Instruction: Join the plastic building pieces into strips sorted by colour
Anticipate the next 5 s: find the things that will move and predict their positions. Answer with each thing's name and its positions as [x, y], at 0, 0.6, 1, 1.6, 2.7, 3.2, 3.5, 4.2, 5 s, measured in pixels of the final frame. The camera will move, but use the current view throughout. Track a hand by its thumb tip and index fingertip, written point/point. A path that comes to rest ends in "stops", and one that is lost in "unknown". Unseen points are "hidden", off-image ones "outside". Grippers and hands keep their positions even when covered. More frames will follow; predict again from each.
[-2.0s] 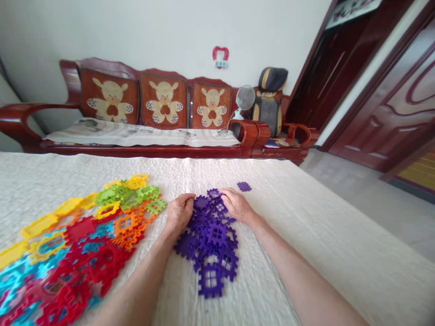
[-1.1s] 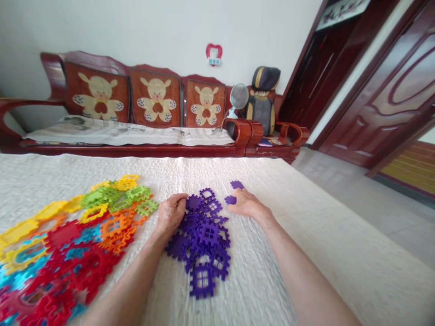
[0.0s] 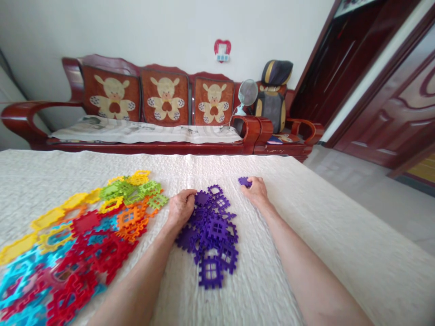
small purple open-frame tile: [215, 190] [214, 191] [228, 185] [230, 192] [228, 191] [229, 190] [231, 189] [232, 190] [246, 180]
right hand: [244, 186]/[247, 181] [215, 193]/[219, 191] [232, 188]/[231, 187] [233, 197]/[226, 187] [226, 196]/[228, 186] [226, 195]/[228, 189] [229, 194]/[232, 186] [231, 198]/[232, 187] [242, 182]/[249, 173]

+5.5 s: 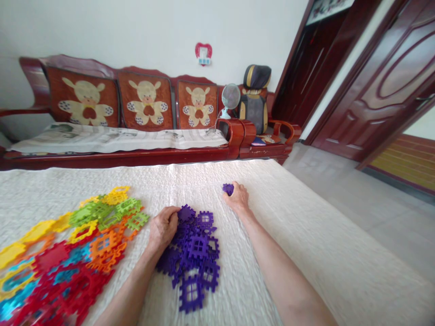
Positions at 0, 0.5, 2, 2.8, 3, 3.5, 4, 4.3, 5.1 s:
small purple open-frame tile: [228, 189] [235, 188] [240, 190] [240, 190] [240, 190] hidden hidden hidden hidden
small solid purple square tile: [186, 214] [186, 214] [189, 212] [216, 200] [215, 201] [239, 190] stops
left hand: [175, 213]/[181, 211] [173, 214]/[180, 210] [172, 200]/[178, 196] stops
right hand: [226, 193]/[233, 183] [231, 191]/[238, 183] [198, 217]/[192, 215] [211, 201]/[219, 193] [211, 205]/[216, 198] [237, 195]/[242, 182] [236, 196]/[242, 184] [234, 191]/[242, 181] [236, 192]/[242, 181]

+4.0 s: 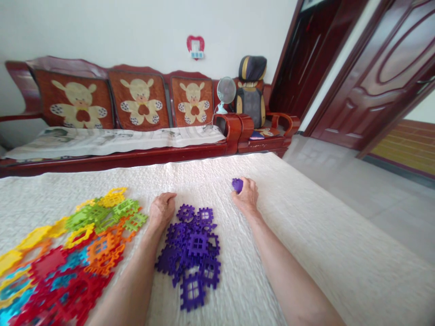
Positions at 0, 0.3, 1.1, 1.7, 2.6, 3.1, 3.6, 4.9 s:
small purple four-pane window tile: [205, 216] [205, 216] [205, 216] [205, 216] [210, 210] [216, 210] [215, 210] [222, 198]
right hand: [235, 191]/[241, 178] [232, 187]/[241, 176] [235, 187]/[241, 176] [238, 189]/[243, 178] [217, 208]/[217, 206] [223, 219]/[211, 203] [212, 218]/[212, 202] [219, 204]/[220, 190]

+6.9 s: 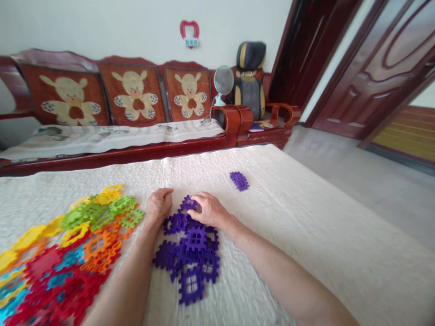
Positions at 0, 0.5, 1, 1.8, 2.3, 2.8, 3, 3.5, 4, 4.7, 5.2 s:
small purple tile with rounded cutout: [190, 204] [217, 200] [219, 205] [212, 199] [212, 200] [242, 182] stops
thin purple notched frame piece: hidden hidden hidden hidden hidden hidden hidden hidden hidden [207, 205] [217, 198]
right hand: [189, 211]/[187, 201] [217, 188]/[221, 200] [216, 190]/[225, 196] [205, 202]/[213, 192] [210, 205]/[209, 193] [240, 187]/[245, 174] [239, 187]/[245, 175] [233, 189]/[232, 179] [206, 221]/[202, 219] [211, 202]/[207, 200] [222, 194]/[215, 193]

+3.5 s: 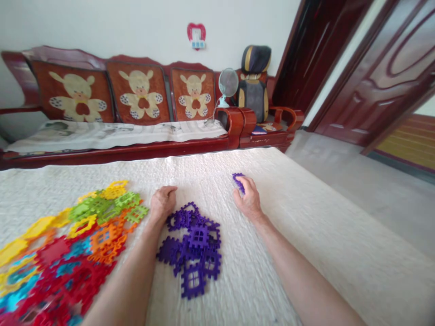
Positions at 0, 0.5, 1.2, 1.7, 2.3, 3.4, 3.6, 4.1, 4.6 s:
thin purple notched frame piece: hidden hidden [211, 203] [220, 197] [218, 194] [219, 202] [220, 216] [218, 227] [218, 227]
small solid purple square tile: hidden hidden [205, 213] [205, 213] [205, 213] [205, 213] [205, 213] [202, 218] [203, 204]
right hand: [236, 189]/[235, 179] [208, 219]/[205, 217] [214, 201]/[210, 199] [225, 194]/[218, 192] [226, 193]/[221, 190] [220, 195]/[216, 197] [214, 205]/[214, 209] [217, 211]/[217, 212] [223, 202]/[219, 200]

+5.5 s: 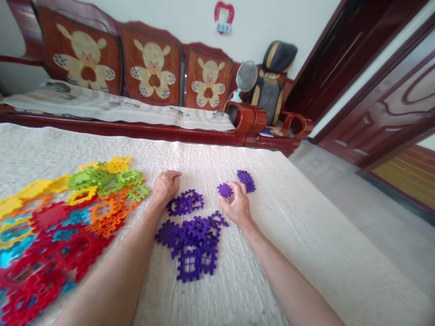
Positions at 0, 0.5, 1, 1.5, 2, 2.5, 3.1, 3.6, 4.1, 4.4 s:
small solid purple square tile: [225, 190] [252, 186] stops
left hand: [176, 178]/[181, 176] [176, 178]/[181, 176] [176, 178]/[181, 176] [176, 178]/[181, 176] [176, 178]/[181, 176] [176, 178]/[180, 176] [175, 178]/[180, 176] [176, 178]/[182, 176] [176, 178]/[182, 173] [171, 191]/[179, 186]
right hand: [222, 196]/[227, 184] [250, 191]/[256, 182] [248, 191]/[255, 182] [249, 191]/[254, 181] [249, 191]/[254, 182] [249, 191]/[255, 182] [245, 191]/[254, 179] [244, 190]/[252, 177] [230, 198]/[223, 196] [229, 199]/[223, 197]

